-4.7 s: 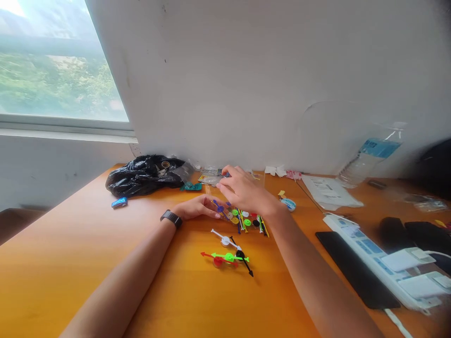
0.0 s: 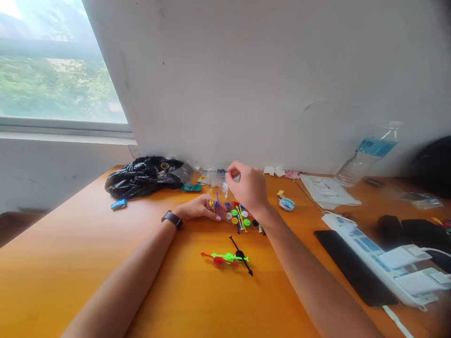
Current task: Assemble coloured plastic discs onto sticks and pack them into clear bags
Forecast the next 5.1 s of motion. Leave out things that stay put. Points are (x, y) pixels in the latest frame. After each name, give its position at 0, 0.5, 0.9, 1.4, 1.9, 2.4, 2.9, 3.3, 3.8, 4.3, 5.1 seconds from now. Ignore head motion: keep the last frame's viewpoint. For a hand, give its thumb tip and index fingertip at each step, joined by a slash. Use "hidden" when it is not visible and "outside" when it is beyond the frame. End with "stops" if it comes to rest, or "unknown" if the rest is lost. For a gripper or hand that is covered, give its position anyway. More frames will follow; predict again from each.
small clear zip bag: (218, 198) (220, 203) (219, 205) (219, 205) (220, 206) (221, 203) (218, 202) (216, 203) (216, 203) (223, 203) (210, 215)
blue disc on arrow stick: (217, 205) (216, 208) (214, 209) (212, 210) (212, 209) (212, 209) (212, 212) (212, 214) (212, 212) (210, 218) (208, 230)
white disc on arrow stick: (225, 188) (225, 212) (221, 216) (218, 220) (215, 221) (215, 220) (219, 219) (218, 220) (218, 220) (217, 224) (216, 233)
left hand: (223, 221)/(227, 216) (221, 220)/(226, 215) (220, 222)/(230, 218) (218, 220)/(223, 222) (215, 219)/(218, 221) (216, 220)/(221, 219) (215, 225)/(222, 218) (216, 226)/(223, 219) (218, 223)/(228, 215) (216, 190)/(219, 179) (204, 190)/(197, 198)
right hand: (231, 174)/(228, 176) (220, 191)/(233, 203) (218, 192)/(228, 202) (225, 193)/(237, 205) (232, 192)/(237, 191) (241, 198)/(240, 194) (227, 182)/(228, 179) (222, 195)/(220, 188) (232, 183)/(224, 187) (220, 181)/(217, 181) (219, 189)/(215, 188)

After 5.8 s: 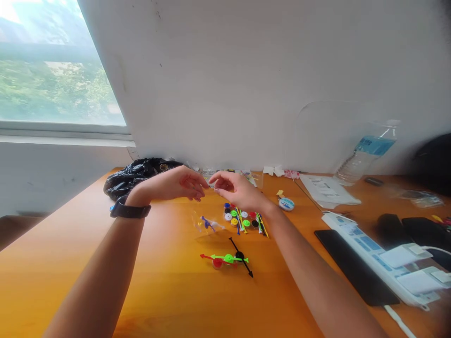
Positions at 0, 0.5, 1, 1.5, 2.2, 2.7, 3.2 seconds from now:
black disc on arrow stick: (240, 255) (240, 255) (240, 255) (239, 255) (225, 221) (214, 186) (214, 195)
left hand: (202, 196)/(209, 192) (206, 194)/(208, 189) (209, 189)/(206, 190) (203, 191)/(209, 191) (203, 194)/(209, 190) (202, 199)/(209, 190) (204, 196)/(209, 194)
right hand: (215, 190)/(210, 186) (216, 188)/(213, 186) (218, 232)/(224, 233) (232, 251)/(231, 242) (226, 205)/(223, 200) (223, 182)/(216, 190) (224, 196)/(213, 203)

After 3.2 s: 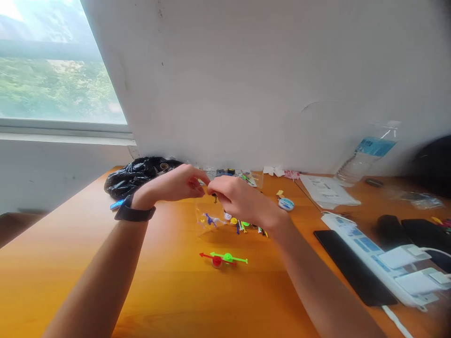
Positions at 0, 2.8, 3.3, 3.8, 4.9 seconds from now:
small clear zip bag: (211, 212) (210, 217) (208, 217) (208, 222) (204, 209)
black disc on arrow stick: (214, 194) (217, 218) (216, 219) (216, 219) (212, 216)
right hand: (224, 195)/(214, 202) (220, 206)/(210, 209) (219, 206)/(209, 209) (215, 205)/(210, 209) (224, 261)/(228, 250)

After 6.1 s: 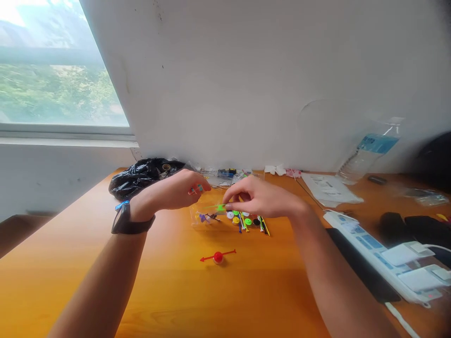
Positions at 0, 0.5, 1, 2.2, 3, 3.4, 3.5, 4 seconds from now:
green disc on arrow stick: (221, 208) (211, 194) (204, 201) (206, 200) (206, 203) (208, 186) (203, 191) (205, 202)
left hand: (194, 194)/(210, 194) (197, 193)/(205, 200) (197, 192)/(195, 199) (195, 195)/(195, 197) (193, 193)/(199, 197) (203, 207)/(200, 196) (203, 206)/(199, 197) (195, 192)/(197, 196)
right hand: (230, 208)/(227, 213) (224, 189)/(214, 197) (215, 197)/(210, 202) (215, 196)/(208, 199) (218, 193)/(208, 196) (222, 178)/(213, 179) (216, 184)/(206, 186) (214, 197)/(210, 200)

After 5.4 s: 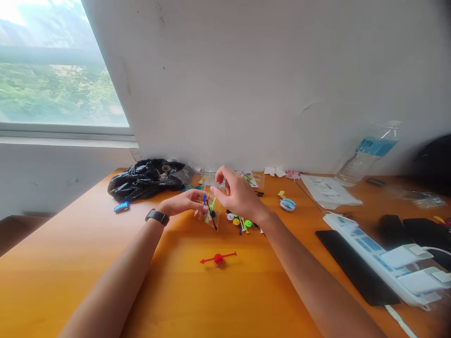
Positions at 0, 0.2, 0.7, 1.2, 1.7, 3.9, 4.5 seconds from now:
small clear zip bag: (210, 204) (206, 190) (211, 191) (213, 198) (212, 203) (226, 237) (230, 248)
blue disc on arrow stick: (205, 201) (199, 193) (200, 195) (201, 205) (202, 206) (220, 245) (225, 254)
black disc on arrow stick: (213, 214) (211, 211) (206, 203) (207, 213) (209, 214) (233, 248) (239, 262)
green disc on arrow stick: (212, 206) (207, 195) (208, 198) (208, 207) (209, 208) (226, 241) (233, 256)
red disc on arrow stick: (218, 258) (218, 258) (216, 254) (228, 180) (220, 197) (235, 246) (240, 251)
left hand: (210, 209)/(211, 205) (204, 190)/(207, 193) (205, 203)/(210, 197) (207, 215)/(210, 208) (208, 216)/(209, 211) (233, 254)/(234, 249) (230, 231)/(231, 241)
right hand: (215, 192)/(216, 190) (226, 243)/(228, 236) (228, 259)/(230, 254) (236, 178)/(235, 183) (229, 193)/(223, 201) (253, 223)/(250, 212) (240, 228)/(241, 235)

